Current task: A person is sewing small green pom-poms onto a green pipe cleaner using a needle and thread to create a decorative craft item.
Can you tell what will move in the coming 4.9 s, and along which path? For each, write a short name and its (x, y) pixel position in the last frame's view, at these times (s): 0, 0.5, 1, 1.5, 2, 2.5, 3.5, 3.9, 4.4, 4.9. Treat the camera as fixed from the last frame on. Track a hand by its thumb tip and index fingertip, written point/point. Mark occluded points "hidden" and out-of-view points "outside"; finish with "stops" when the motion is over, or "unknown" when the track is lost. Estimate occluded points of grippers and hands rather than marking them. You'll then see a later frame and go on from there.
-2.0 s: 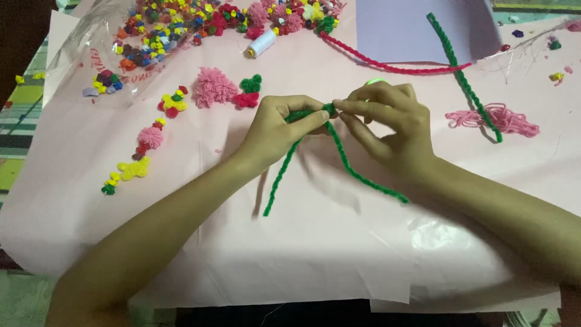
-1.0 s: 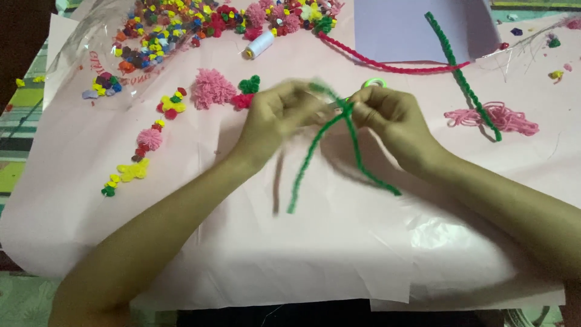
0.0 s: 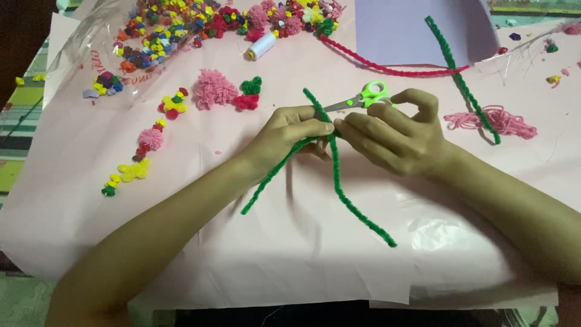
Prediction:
green pipe cleaner: (330, 133) (333, 134) (332, 125) (334, 131) (337, 118) (343, 166) (341, 119) (340, 116) (335, 115) (339, 112)
left hand: (332, 127)/(335, 135) (335, 135)/(333, 142) (329, 120)/(331, 132) (332, 128)/(333, 134) (334, 121)/(334, 124) (336, 162)/(333, 160) (336, 120)/(340, 110) (338, 119)/(337, 103) (334, 113)/(334, 100) (333, 110)/(338, 105)
right hand: (343, 122)/(343, 130) (343, 135)/(343, 146) (341, 123)/(341, 123) (343, 131)/(340, 142) (346, 122)/(345, 123) (320, 150)/(322, 130) (336, 119)/(331, 113) (336, 119)/(335, 114) (334, 121)/(332, 113) (339, 111)/(337, 116)

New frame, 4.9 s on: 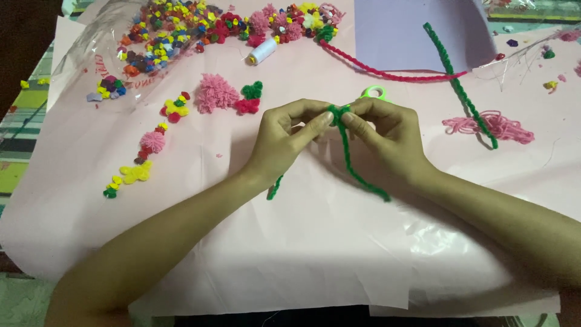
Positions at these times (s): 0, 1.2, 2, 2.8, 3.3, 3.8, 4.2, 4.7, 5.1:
green pipe cleaner: (339, 117) (335, 119) (343, 131) (338, 120) (339, 124) (337, 142) (341, 151) (341, 148) (342, 163)
left hand: (333, 116)/(337, 111) (333, 121)/(336, 115) (340, 134)/(342, 129) (337, 122)/(340, 118) (334, 125)/(338, 122) (341, 147)/(335, 146) (345, 154)/(340, 155) (340, 149)/(340, 152) (339, 165)/(338, 167)
right hand: (339, 116)/(337, 121) (355, 103)/(345, 116) (348, 117)/(343, 120) (338, 132)/(338, 132) (339, 131)/(338, 133) (338, 142)/(337, 137) (339, 141)/(334, 149) (346, 137)/(336, 136) (342, 161)/(343, 158)

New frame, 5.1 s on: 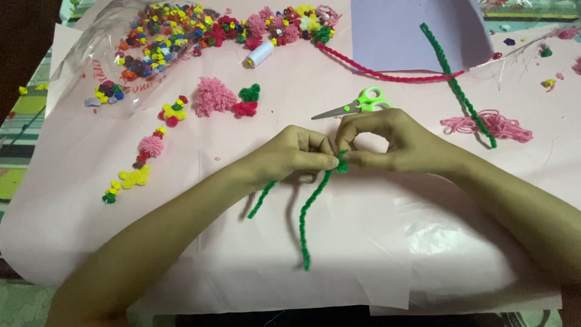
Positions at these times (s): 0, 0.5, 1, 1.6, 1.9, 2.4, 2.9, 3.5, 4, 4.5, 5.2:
green pipe cleaner: (340, 164) (335, 135) (332, 116) (329, 120) (328, 125) (332, 133) (331, 137) (331, 137) (334, 164) (329, 176) (330, 114)
left hand: (338, 166)/(337, 169) (333, 138)/(327, 139) (327, 119)/(329, 117) (329, 125)/(327, 126) (327, 134)/(334, 133) (328, 143)/(335, 141) (332, 137)/(330, 142) (325, 136)/(329, 137) (336, 162)/(334, 166) (340, 183)/(337, 179) (326, 118)/(330, 108)
right hand: (340, 162)/(341, 159) (347, 121)/(339, 128) (338, 131)/(339, 128) (338, 128)/(341, 130) (336, 127)/(338, 136) (337, 132)/(333, 131) (334, 132)/(333, 131) (347, 115)/(342, 109) (338, 152)/(340, 155) (342, 174)/(347, 186) (332, 130)/(333, 137)

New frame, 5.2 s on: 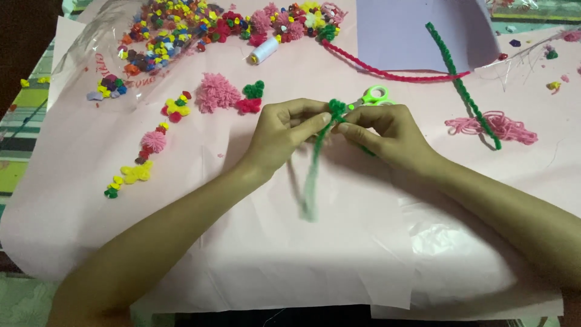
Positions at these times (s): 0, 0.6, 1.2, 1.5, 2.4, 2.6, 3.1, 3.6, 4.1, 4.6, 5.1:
green pipe cleaner: (336, 113) (340, 117) (340, 123) (338, 119) (339, 116) (338, 118) (335, 125) (336, 128) (339, 120) (338, 122) (343, 122)
left hand: (331, 117)/(335, 107) (331, 117)/(337, 114) (335, 128)/(337, 122) (334, 127)/(333, 124) (327, 112)/(337, 113) (329, 117)/(336, 115) (328, 117)/(335, 118) (329, 126)/(332, 129) (330, 116)/(338, 124) (339, 129)/(338, 129) (334, 122)/(337, 133)
right hand: (337, 129)/(338, 136) (343, 122)/(342, 124) (341, 124)/(341, 128) (340, 120)/(340, 129) (343, 114)/(343, 113) (345, 117)/(346, 116) (343, 122)/(339, 120) (349, 118)/(346, 114) (362, 119)/(355, 132) (343, 123)/(348, 127) (337, 136)/(339, 140)

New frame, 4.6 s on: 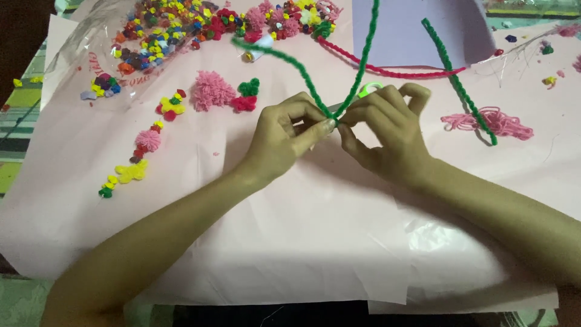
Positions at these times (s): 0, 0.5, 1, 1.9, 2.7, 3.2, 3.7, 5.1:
green pipe cleaner: (333, 119) (338, 119) (328, 118) (330, 113) (317, 103) (322, 117) (334, 130) (333, 119)
left hand: (334, 126)/(333, 126) (328, 119)/(332, 129) (328, 117)/(328, 115) (334, 115)/(335, 112) (319, 108)/(321, 101) (302, 89)/(335, 110) (332, 134)/(343, 131) (332, 128)/(332, 116)
right hand: (337, 119)/(343, 123) (332, 133)/(334, 137) (351, 97)/(344, 123) (337, 120)/(335, 122) (334, 126)/(331, 119) (356, 96)/(344, 101) (359, 91)/(363, 99) (329, 120)/(331, 119)

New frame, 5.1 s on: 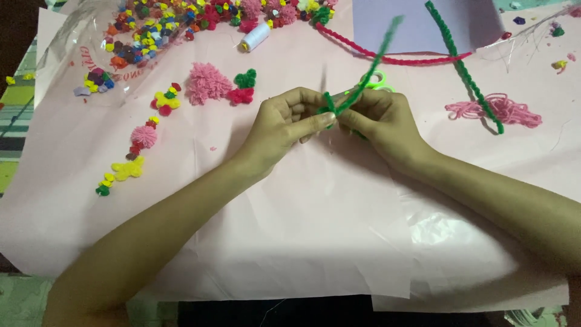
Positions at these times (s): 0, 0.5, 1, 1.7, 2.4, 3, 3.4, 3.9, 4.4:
green pipe cleaner: (331, 110) (325, 102) (332, 111) (331, 116) (331, 125) (333, 127) (333, 127) (327, 100) (325, 98)
left hand: (330, 119)/(330, 107) (328, 109)/(325, 103) (331, 116)/(326, 124) (332, 119)/(330, 128) (328, 114)/(331, 115) (331, 115)/(334, 121) (332, 112)/(334, 121) (330, 110)/(325, 89) (323, 103)/(319, 86)
right hand: (328, 111)/(329, 110) (336, 103)/(328, 105) (336, 110)/(345, 113) (345, 95)/(350, 106) (338, 112)/(337, 112) (341, 116)/(342, 118) (341, 115)/(341, 125) (339, 95)/(333, 101) (337, 107)/(333, 99)

